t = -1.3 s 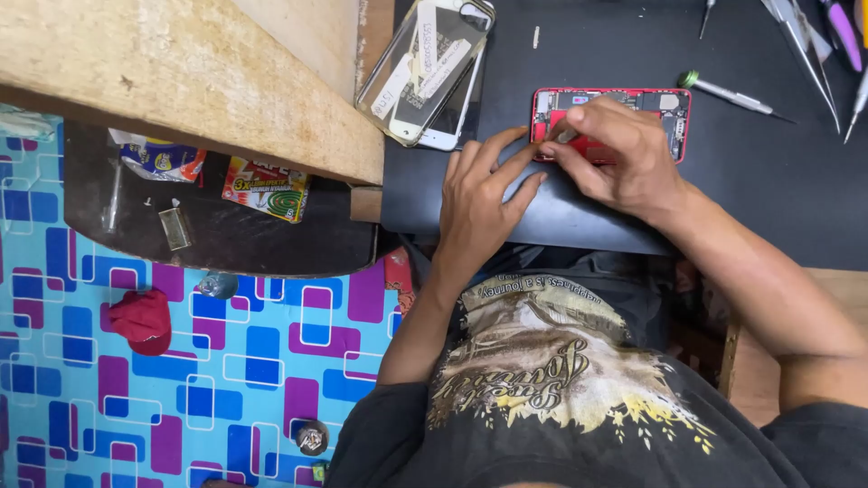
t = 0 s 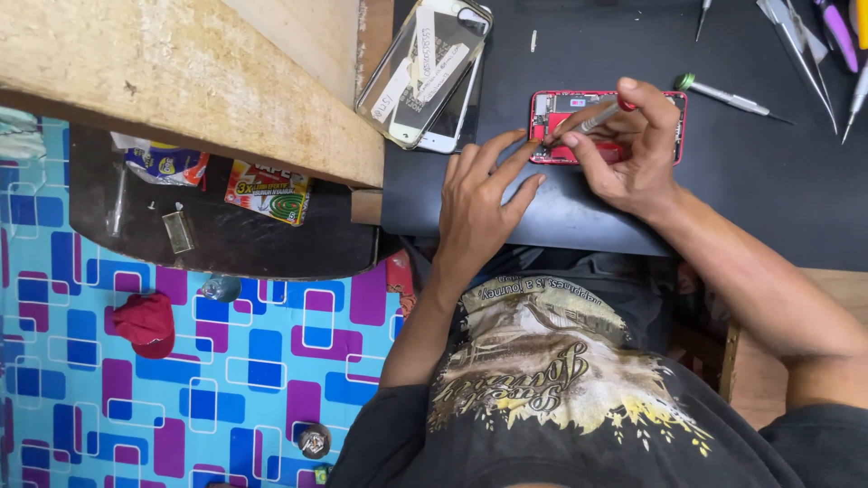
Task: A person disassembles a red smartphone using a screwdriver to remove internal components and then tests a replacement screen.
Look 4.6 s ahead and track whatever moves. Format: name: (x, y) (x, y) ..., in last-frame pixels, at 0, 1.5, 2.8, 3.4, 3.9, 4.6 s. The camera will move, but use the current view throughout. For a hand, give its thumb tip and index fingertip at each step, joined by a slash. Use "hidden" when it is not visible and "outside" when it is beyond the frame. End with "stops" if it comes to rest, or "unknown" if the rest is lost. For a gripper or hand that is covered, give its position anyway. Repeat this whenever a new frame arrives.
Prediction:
red-capped screwdriver: (591, 121) (590, 123) (576, 134) (600, 113) (593, 113) (586, 120)
right hand: (569, 136)/(622, 91) (564, 138)/(614, 87) (557, 144)/(590, 95) (570, 130)/(634, 70) (564, 131)/(629, 62) (560, 138)/(617, 77)

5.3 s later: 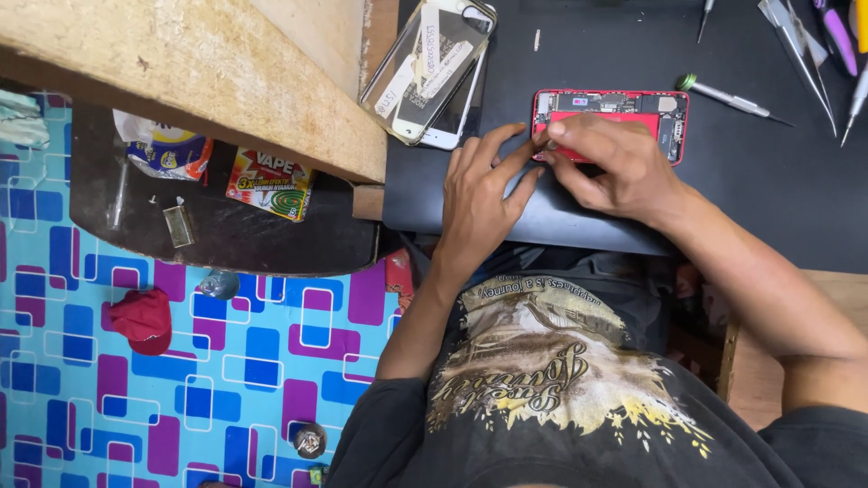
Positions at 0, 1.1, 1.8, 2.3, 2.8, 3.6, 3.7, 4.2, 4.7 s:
red-capped screwdriver: (547, 144) (551, 144) (814, 13) (761, 35) (766, 60) stops
small silver metal bracket: (537, 39) (537, 39) (537, 39) (537, 39) (538, 35) (549, 135) (547, 143) (545, 144) (553, 151)
left hand: (541, 168)/(539, 145) (540, 170)/(536, 137) (549, 171)/(552, 147) (548, 172)/(546, 152) (543, 169)/(542, 140) (542, 169)/(533, 143) (541, 169)/(531, 147) (545, 171)/(534, 149) (556, 178)/(551, 146)
right hand: (543, 153)/(541, 127) (537, 149)/(550, 122) (805, 42)/outside (750, 67)/(762, 37) (536, 47)/(544, 26) (553, 122)/(550, 128) (542, 138)/(546, 141) (550, 143)/(550, 135) (582, 153)/(578, 145)

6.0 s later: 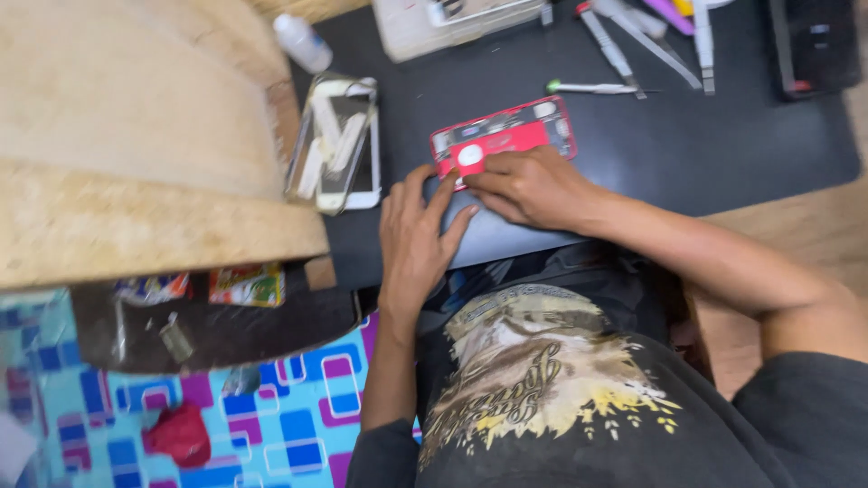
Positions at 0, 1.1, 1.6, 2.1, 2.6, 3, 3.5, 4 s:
small silver metal bracket: (460, 182) hidden (458, 172) (460, 160) (469, 152) (469, 154) (469, 157) hidden
left hand: (476, 209)/(457, 176) (472, 209)/(450, 169) stops
right hand: (476, 190)/(475, 189) (473, 178)/(468, 164) (478, 173)/(478, 164) (483, 160)/(478, 150) (480, 161)/(476, 152) (487, 156)/(477, 143) (491, 158)/(481, 145) (487, 161)/(482, 150)

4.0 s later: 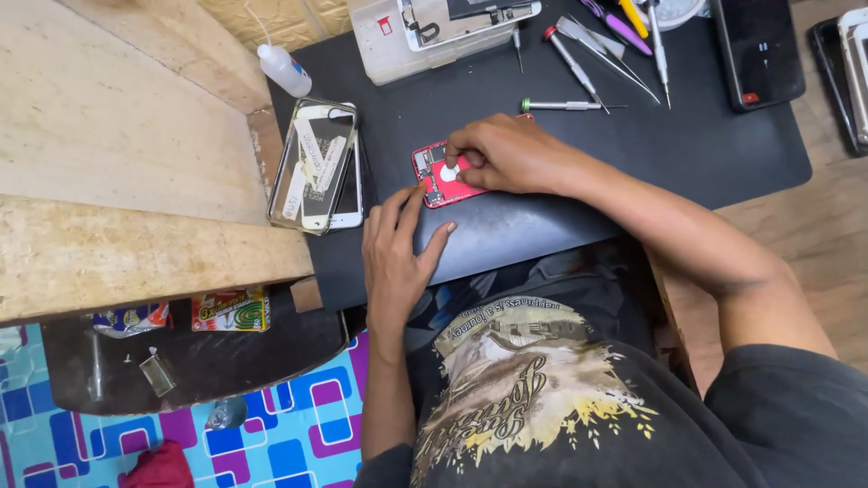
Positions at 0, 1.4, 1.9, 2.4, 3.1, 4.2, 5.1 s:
small silver metal bracket: hidden (435, 188) (434, 189) (444, 190) (447, 175) (450, 172) (454, 171)
right hand: (467, 178)/(461, 167) (442, 192)/(438, 184) (440, 192)/(437, 183) (456, 190)/(449, 184) (459, 183)/(452, 166) (464, 187)/(454, 168) (465, 181)/(462, 163)

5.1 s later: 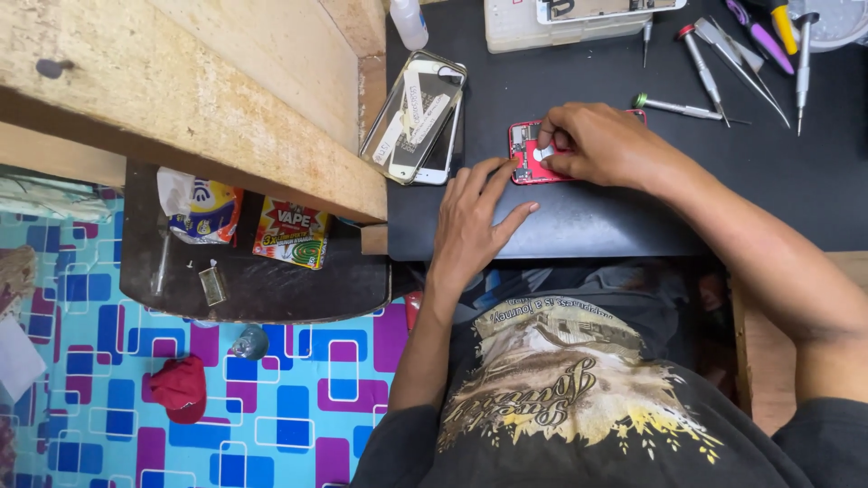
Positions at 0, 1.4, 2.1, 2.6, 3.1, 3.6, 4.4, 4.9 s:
red-capped screwdriver: (705, 75) (705, 75) (705, 75) (705, 75) (705, 75) (705, 75) (706, 52) (689, 8)
small silver metal bracket: (545, 152) (523, 163) hidden hidden hidden hidden hidden hidden
right hand: (554, 165)/(554, 147) (528, 169)/(528, 160) (546, 176)/(540, 169) (538, 185)/(536, 180) (540, 185)/(535, 183) (666, 120)/(665, 94) (716, 77)/(725, 74) (669, 50)/(694, 15)

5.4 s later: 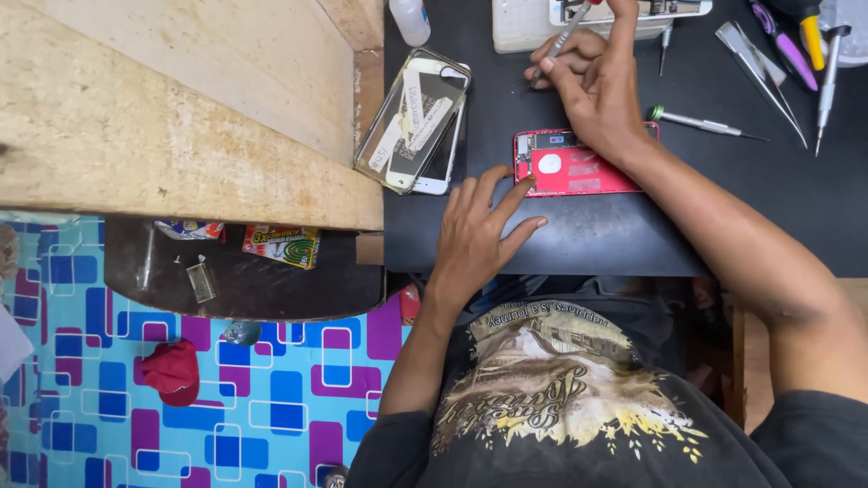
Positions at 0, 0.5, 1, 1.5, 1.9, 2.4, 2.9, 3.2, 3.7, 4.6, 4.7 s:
red-capped screwdriver: (563, 39) (734, 60) (756, 59) (736, 81) (721, 97) stops
green-capped screwdriver: (703, 123) (703, 123) (703, 123) (703, 123) (698, 104) (689, 106) (703, 128) stops
blue-capped screwdriver: (666, 41) (666, 41) (666, 41) (673, 31) (694, 56) (694, 69) (751, 26) (599, 36) (565, 37) (573, 37) (573, 37)
right hand: (545, 58)/(589, 1) (721, 103)/(726, 81) (732, 87)/(735, 80) (670, 43)/(685, 50) (717, 93)/(728, 109) (704, 103)/(719, 98) (736, 48)/(763, 34) (577, 54)/(623, 21) (547, 54)/(590, 3) (550, 56)/outside (548, 56)/outside

